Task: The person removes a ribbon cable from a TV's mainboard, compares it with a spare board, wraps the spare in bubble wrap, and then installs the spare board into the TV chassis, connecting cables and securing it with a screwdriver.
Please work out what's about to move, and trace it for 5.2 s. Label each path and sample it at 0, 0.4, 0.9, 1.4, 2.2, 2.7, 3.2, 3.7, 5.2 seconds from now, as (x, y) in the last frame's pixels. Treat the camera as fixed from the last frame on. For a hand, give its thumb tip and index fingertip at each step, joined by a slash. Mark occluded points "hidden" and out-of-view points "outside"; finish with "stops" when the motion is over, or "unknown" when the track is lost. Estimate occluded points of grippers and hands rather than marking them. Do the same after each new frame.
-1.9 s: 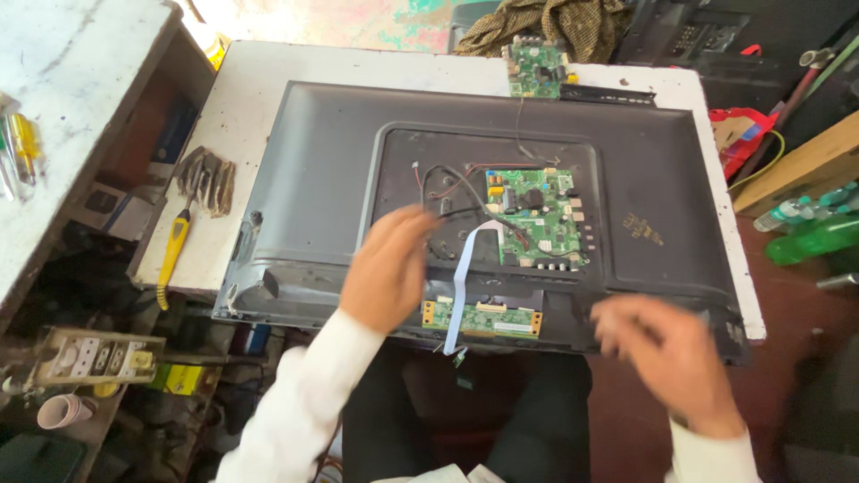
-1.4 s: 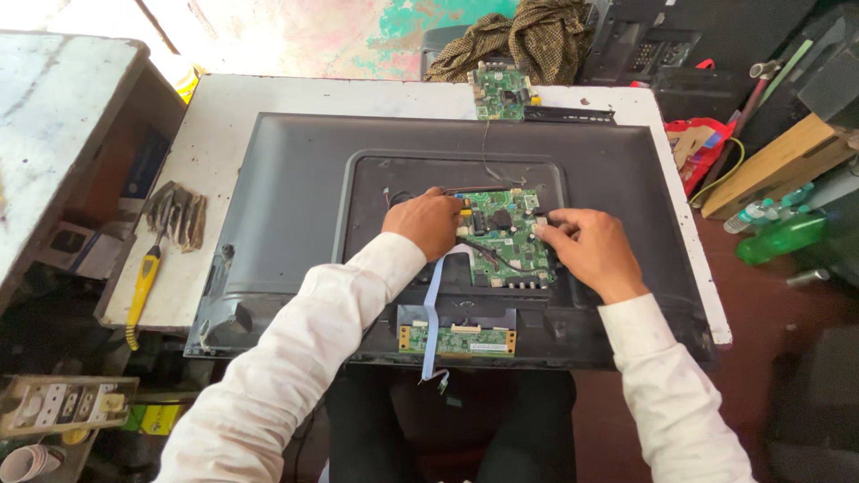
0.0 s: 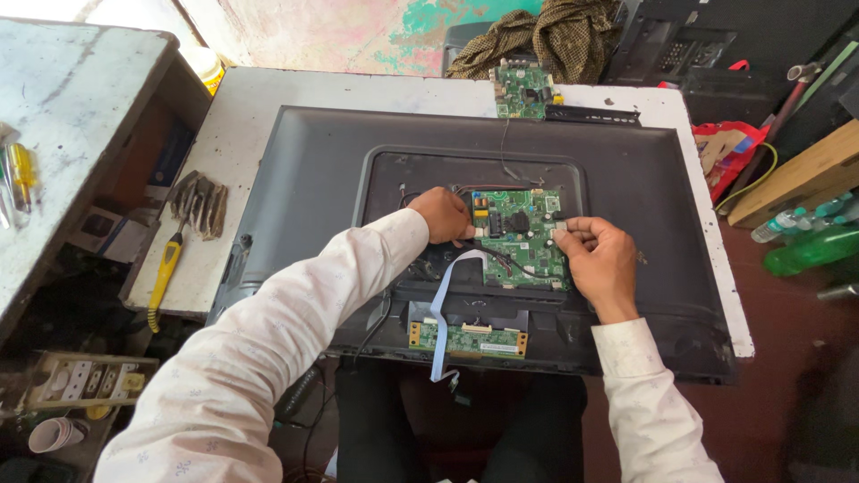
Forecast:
pale blue ribbon cable: (438, 309) (438, 309) (438, 309) (438, 309) (438, 309) (438, 309) (484, 292) (490, 292) (524, 296)
left hand: (471, 232)/(468, 230) (472, 228)/(465, 229) (458, 212)/(455, 195) (474, 212)/(458, 204) (477, 209)/(464, 205) (484, 247)/(473, 247) (469, 250)/(475, 239) (485, 268)/(479, 249) (483, 252)/(480, 242)
right hand: (556, 233)/(563, 228) (557, 228)/(566, 225) (533, 183)/(532, 179) (528, 181)/(528, 185) (548, 175)/(544, 163) (513, 265)/(515, 247) (491, 239)/(485, 229) (488, 234)/(485, 234) (507, 225)/(495, 223)

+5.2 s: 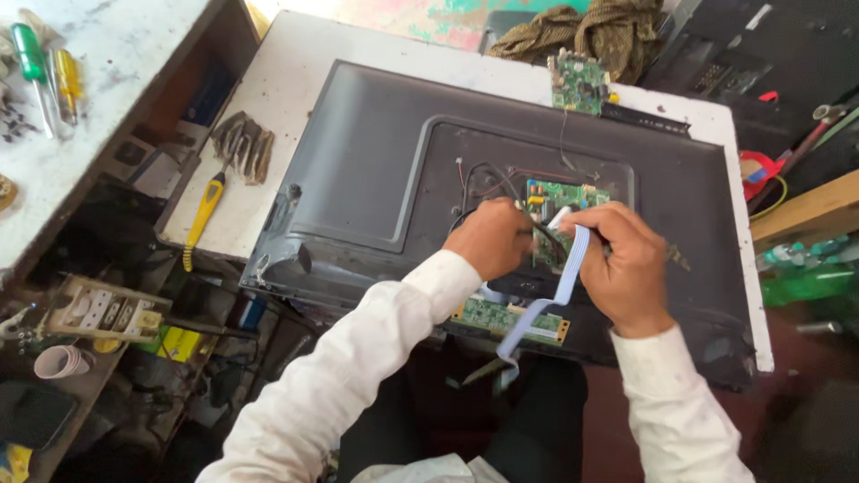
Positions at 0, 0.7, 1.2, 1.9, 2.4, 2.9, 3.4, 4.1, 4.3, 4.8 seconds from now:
pale blue ribbon cable: (561, 295) (353, 355) (203, 431) hidden hidden hidden hidden hidden hidden hidden
black sleeved cable: (510, 188) (510, 188) (510, 188) (510, 188) (510, 188) (510, 188) (533, 213) (532, 216) (530, 216) (529, 206)
left hand: (536, 246)/(532, 236) (238, 397)/(268, 375) (67, 472)/outside (134, 374)/(122, 380) (431, 305)/(438, 296) (491, 317)/(501, 292) (537, 312)/(541, 270) (541, 308)/(552, 272) stops
right hand: (581, 223)/(570, 220) (387, 389)/(364, 367) (394, 441)/(381, 423) (521, 410)/(516, 402) (662, 297)/(664, 288) (594, 287)/(605, 269) (553, 265)/(558, 256) (559, 264)/(563, 253) (560, 266)/(563, 258) (565, 255)/(570, 248)

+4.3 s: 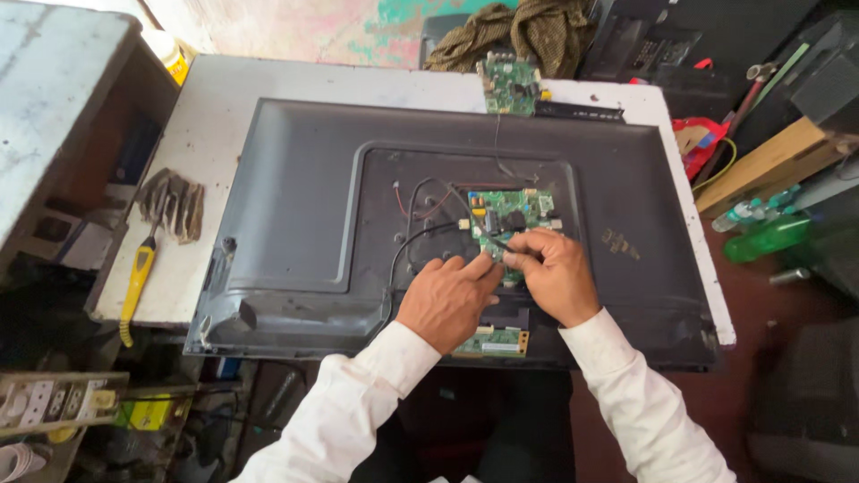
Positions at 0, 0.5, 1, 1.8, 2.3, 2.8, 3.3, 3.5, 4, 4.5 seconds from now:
black plastic strip: (580, 111) (580, 111) (580, 111) (580, 111) (580, 111) (571, 111) (609, 87) (631, 140) (631, 191) (631, 191)
black sleeved cable: (464, 212) (465, 201) (441, 215) (431, 198) (443, 232) stops
left hand: (493, 302)/(497, 271) (492, 300)/(497, 270) (449, 293)/(456, 256) (423, 251)/(430, 220) (424, 250)/(425, 233) (365, 223)/(372, 208) (462, 105)/(448, 88) (491, 87)/(472, 81) (492, 91)/(476, 81) (491, 99)/(473, 83)
right hand: (509, 257)/(511, 248) (510, 245)/(514, 237) (456, 295)/(457, 280) (545, 244)/(563, 237) (585, 178)/(593, 176) (580, 110)/(579, 91) (625, 91)/(620, 85) (639, 147)/(645, 139) (616, 84)/(616, 78) (560, 90)/(556, 72)

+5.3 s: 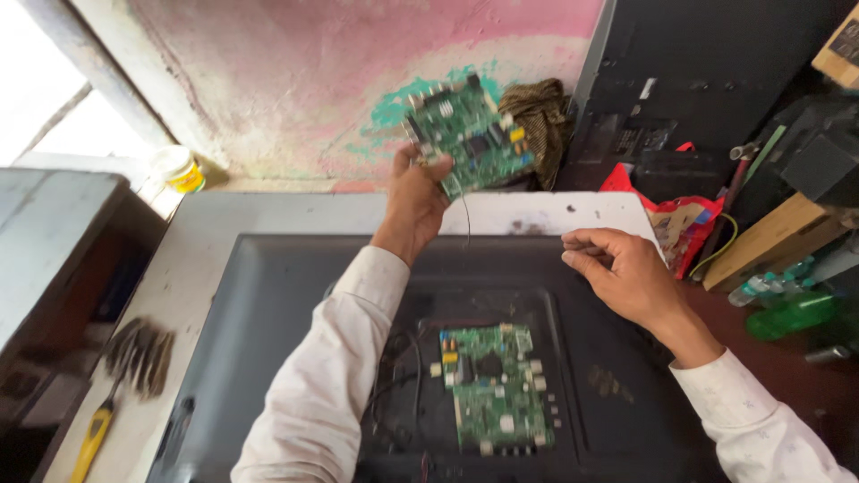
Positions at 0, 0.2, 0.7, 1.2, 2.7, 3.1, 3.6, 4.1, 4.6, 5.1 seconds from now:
green TV mainboard with thin wire: (470, 136) (429, 140) (330, 295) (365, 361) (339, 306) (339, 305) (336, 308) stops
left hand: (446, 162)/(428, 140) (411, 184)/(385, 156) (348, 328)/(306, 284) (382, 391)/(350, 352) (322, 338)/(319, 302) (342, 345)/(313, 300) (340, 348)/(308, 304) stops
right hand: (567, 257)/(566, 239) (546, 307)/(542, 289) (487, 338)/(484, 319) (441, 425)/(436, 400) (520, 359)/(520, 350) (576, 369)/(574, 367) (572, 368)/(569, 369) (568, 369)/(569, 371) (565, 376)/(567, 375) (566, 377)/(568, 378)

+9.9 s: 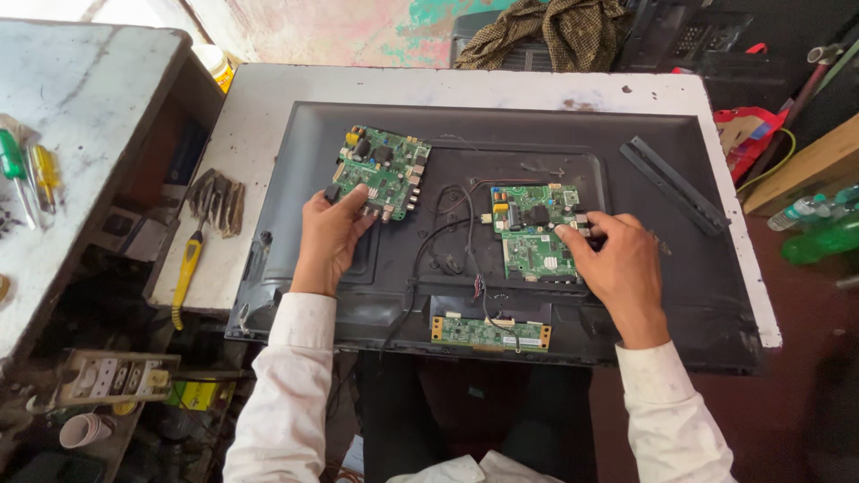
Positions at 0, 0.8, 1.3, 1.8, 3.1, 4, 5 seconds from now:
green TV mainboard: (540, 231) (550, 218) (638, 167) (349, 406) outside outside (648, 338)
pink bubble wrap: hidden hidden hidden hidden outside outside (466, 336)
left hand: (362, 185)/(359, 183) (397, 238)/(381, 225) (355, 346)/(341, 332) outside outside outside (451, 388)/(451, 393)
right hand: (563, 233)/(587, 218) (586, 192)/(595, 196) (614, 182)/(628, 167) (341, 420)/(340, 401) outside (265, 476)/(266, 472) (713, 348)/(703, 347)

